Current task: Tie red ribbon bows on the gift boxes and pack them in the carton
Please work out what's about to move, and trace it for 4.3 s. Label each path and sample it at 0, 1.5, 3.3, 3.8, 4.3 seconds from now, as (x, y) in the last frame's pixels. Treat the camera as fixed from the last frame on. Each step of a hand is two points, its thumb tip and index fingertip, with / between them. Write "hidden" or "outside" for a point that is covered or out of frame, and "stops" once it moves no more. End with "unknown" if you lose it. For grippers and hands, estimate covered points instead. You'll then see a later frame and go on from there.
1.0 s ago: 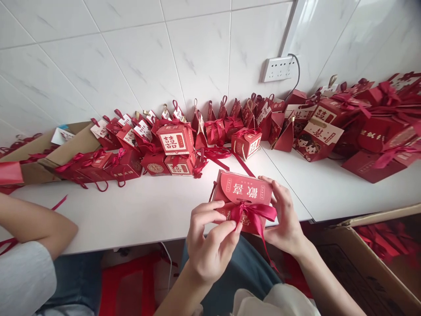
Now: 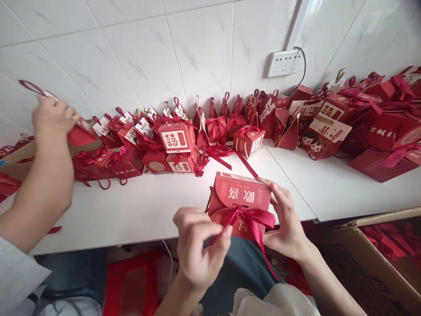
red gift box with ribbon bow: (240, 205) (369, 184) outside outside (411, 272)
left hand: (223, 223)/(223, 231) (248, 201)/(249, 201) (252, 204)/(251, 200) stops
right hand: (246, 226)/(274, 185) outside/(387, 189) outside outside outside

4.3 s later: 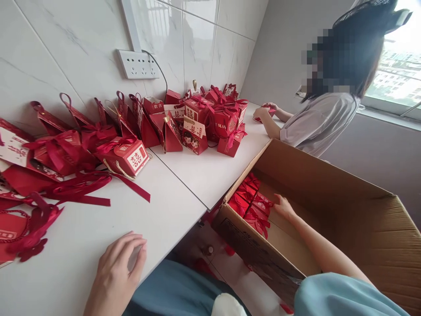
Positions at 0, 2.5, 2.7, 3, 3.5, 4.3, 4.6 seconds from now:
red gift box with ribbon bow: (11, 230) hidden outside (70, 207) (75, 209) (68, 214) (61, 216)
left hand: (144, 250)/(145, 243) (145, 260)/(151, 236) (146, 260)/(150, 241) (75, 233)/(50, 228) (8, 238)/(35, 216) (38, 218)/(35, 228) (8, 225)/(31, 228)

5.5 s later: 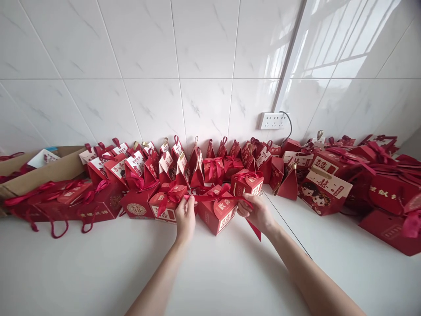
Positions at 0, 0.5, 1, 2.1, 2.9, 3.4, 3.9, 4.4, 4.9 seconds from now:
red gift box with ribbon bow: (216, 209) (230, 219) (226, 221) (229, 231) (223, 235) (225, 235) (224, 235) (224, 235) (225, 238)
left hand: (192, 195)/(195, 200) (177, 175)/(185, 179) (212, 165)/(216, 151) (216, 222)/(217, 229) (207, 215)/(203, 223) (206, 227)/(199, 233) (206, 226)/(197, 230) (210, 220)/(201, 226) (213, 219)/(198, 229)
right hand: (243, 194)/(252, 209) (275, 167)/(280, 178) (258, 148)/(232, 143) (243, 217)/(246, 212) (234, 234)/(246, 226) (243, 225)/(241, 221) (245, 225)/(252, 230) (239, 216)/(252, 220) (241, 224)/(253, 226)

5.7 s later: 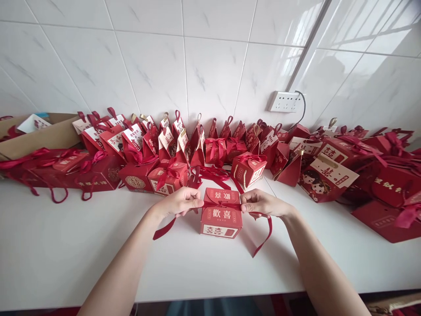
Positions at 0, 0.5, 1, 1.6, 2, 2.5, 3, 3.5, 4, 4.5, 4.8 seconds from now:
left hand: (208, 204)/(193, 206) (214, 195)/(208, 198) (211, 193)/(210, 201) (231, 188)/(231, 194) (222, 193)/(215, 200) (212, 207)/(203, 209) (211, 199)/(202, 207) (225, 184)/(226, 193) (217, 184)/(216, 187) (223, 201)/(223, 197) (223, 196)/(224, 198)
right hand: (240, 210)/(250, 212) (226, 199)/(221, 203) (222, 197)/(220, 198) (221, 196)/(218, 199) (221, 196)/(219, 198) (221, 195)/(221, 197) (220, 195)/(220, 198) (221, 196)/(219, 198) (221, 195)/(220, 197) (222, 194)/(223, 196) (223, 192)/(223, 196)

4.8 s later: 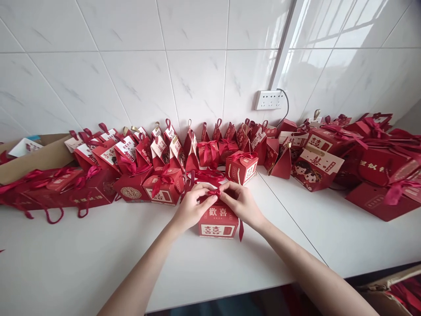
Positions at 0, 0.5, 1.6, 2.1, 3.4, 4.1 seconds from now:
left hand: (217, 195)/(219, 197) (215, 193)/(217, 204) (205, 186)/(202, 198) (205, 190)/(204, 200) (203, 193)/(191, 204) (204, 197)/(193, 204)
right hand: (217, 192)/(217, 195) (216, 194)/(219, 196) (228, 193)/(224, 197) (233, 191)/(225, 196) (221, 192)/(238, 209) (223, 193)/(233, 203)

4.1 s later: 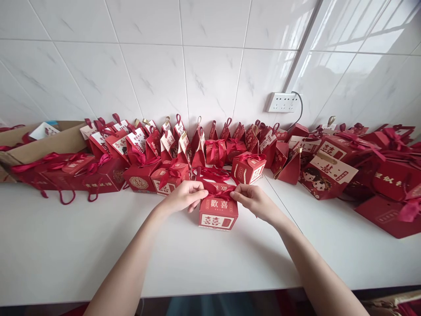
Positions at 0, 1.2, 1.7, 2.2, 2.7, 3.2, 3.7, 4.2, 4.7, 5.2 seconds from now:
left hand: (210, 193)/(199, 199) (204, 198)/(194, 201) (206, 198)/(196, 201) (214, 197)/(203, 202) (214, 198)/(202, 202) (215, 195)/(205, 201) (214, 197)/(202, 203) (212, 195)/(201, 200) (203, 182)/(197, 175) (205, 201)/(216, 187)
right hand: (229, 191)/(238, 202) (234, 194)/(240, 201) (238, 184)/(244, 193) (224, 195)/(224, 196) (230, 193)/(231, 195) (240, 184)/(252, 203) (237, 192)/(246, 205) (239, 186)/(248, 198) (242, 193)/(253, 205) (240, 221)/(221, 185)

